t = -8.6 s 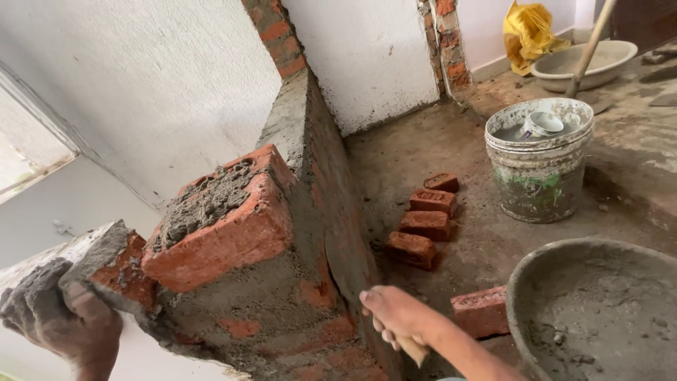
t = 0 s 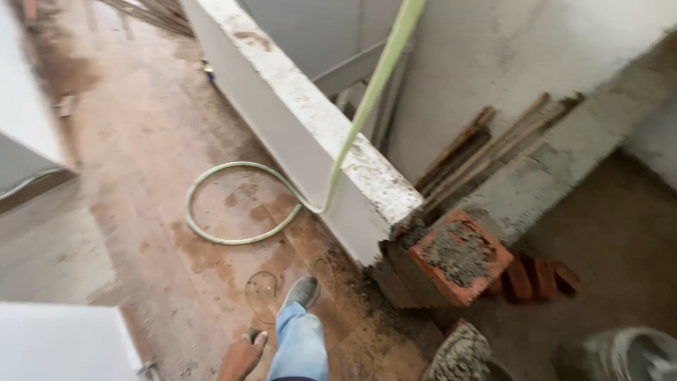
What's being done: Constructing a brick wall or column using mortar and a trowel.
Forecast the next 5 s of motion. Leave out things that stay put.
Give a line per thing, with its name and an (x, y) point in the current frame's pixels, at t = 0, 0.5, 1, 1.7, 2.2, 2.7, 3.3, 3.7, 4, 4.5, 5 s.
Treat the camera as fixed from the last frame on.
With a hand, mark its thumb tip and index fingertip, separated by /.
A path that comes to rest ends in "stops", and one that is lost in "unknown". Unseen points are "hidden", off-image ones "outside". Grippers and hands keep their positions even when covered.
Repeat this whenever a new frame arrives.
steel trowel with wooden handle: hidden hidden (416, 321) (452, 237) (464, 246) (422, 262) (435, 244) (438, 264) (446, 279) (416, 238) (370, 318)
left hand: (264, 334)/(260, 334) (379, 222)/(375, 224) (432, 204)/(430, 204) (432, 236)/(423, 247) (439, 233)/(435, 245) (434, 237)/(427, 243) (433, 241)/(428, 246) (430, 237)/(422, 242) (414, 239)/(413, 250) (449, 220)/(436, 241) (446, 225)/(434, 243)

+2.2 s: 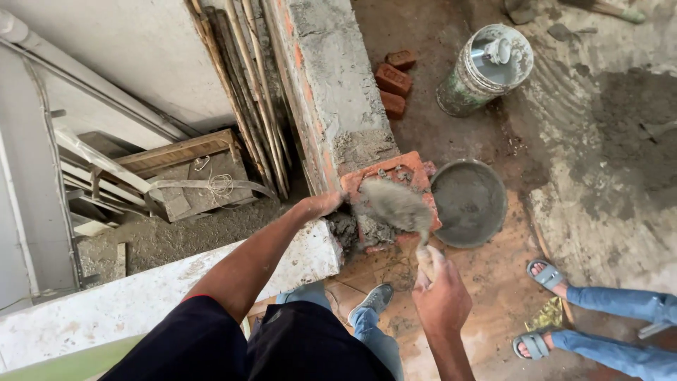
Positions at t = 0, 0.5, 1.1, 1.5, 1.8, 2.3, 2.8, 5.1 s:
steel trowel with wooden handle: (400, 208) (388, 249) (378, 230) (402, 240) (415, 235) (366, 251) (421, 328) (349, 261)
left hand: (348, 190)/(353, 193) (346, 194)/(344, 196) (352, 199)/(349, 200) (353, 209)/(348, 211) (359, 244)/(359, 234) (357, 198)/(360, 205) (367, 211)/(363, 211) unknown
right hand: (418, 272)/(428, 245) (375, 294)/(395, 282) (367, 292)/(388, 269) (387, 301)/(407, 284) (423, 276)/(424, 271) (381, 293)/(391, 281) (408, 376)/(415, 374) (337, 274)/(342, 273)

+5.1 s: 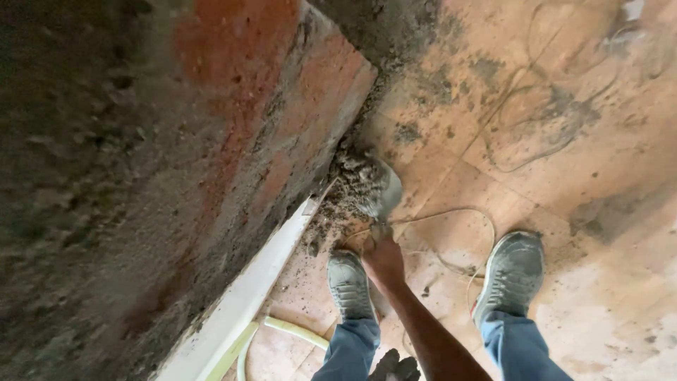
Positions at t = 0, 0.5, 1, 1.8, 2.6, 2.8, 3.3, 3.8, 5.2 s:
steel trowel with wooden handle: (379, 193) (376, 178) (398, 182) hidden hidden hidden hidden hidden hidden
right hand: (369, 236)/(382, 223) (368, 229)/(377, 216) (422, 240)/(429, 216) unknown

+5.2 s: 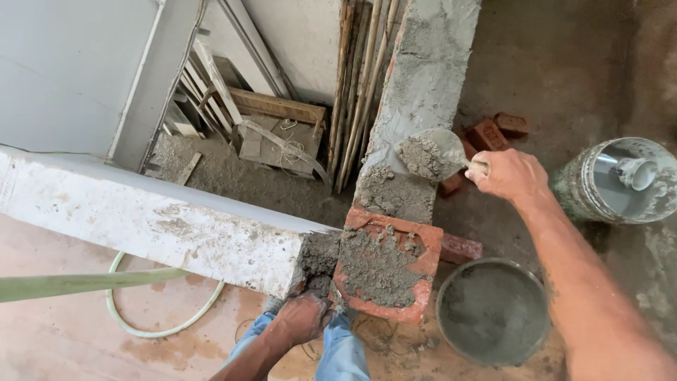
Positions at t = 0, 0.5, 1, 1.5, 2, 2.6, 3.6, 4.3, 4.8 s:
steel trowel with wooden handle: (436, 156) (401, 190) (437, 197) (359, 289) (310, 318) (358, 314) (327, 308) (318, 293) (352, 306)
left hand: (332, 312)/(319, 313) (333, 313)/(320, 315) (334, 317)/(321, 317) (333, 325)/(326, 323) (333, 326)/(335, 314) (337, 321)/(331, 316) (336, 321)/(331, 315) (336, 322)/(331, 316) (342, 320)/(339, 317)
right hand: (470, 176)/(474, 164) (442, 195)/(443, 185) (469, 243)/(483, 225) (359, 352)/(378, 346) (321, 367)/(332, 359) (354, 380)/(371, 369) (300, 371)/(324, 346) (314, 349)/(334, 330) (354, 364)/(371, 342)

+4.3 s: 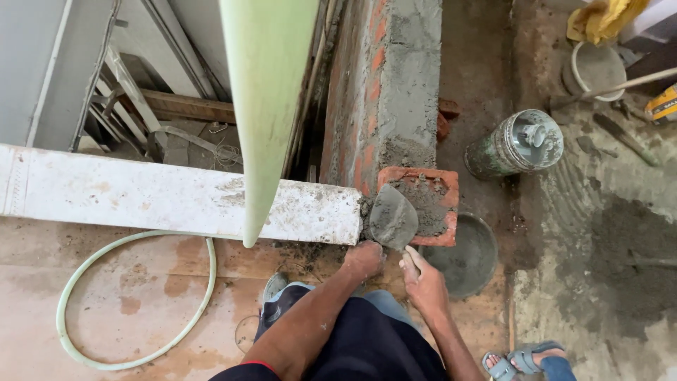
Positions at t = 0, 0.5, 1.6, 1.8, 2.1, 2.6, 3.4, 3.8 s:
steel trowel with wooden handle: (394, 220) (417, 227) (431, 206) (406, 235) (444, 244) (444, 304) (414, 272) (409, 230)
left hand: (385, 258)/(375, 257) (384, 259)/(378, 259) (384, 249)/(370, 250) (387, 251)/(374, 249) (365, 256)/(358, 256) (358, 254)/(354, 254) (369, 215)/(369, 195) (377, 218)/(377, 187)
right hand: (404, 260)/(411, 246) (432, 267)/(437, 251) (445, 232)/(438, 237) (425, 264)/(422, 257) (454, 288)/(451, 282) (446, 347)/(445, 351) (401, 310)/(402, 307) (402, 267)/(406, 267)

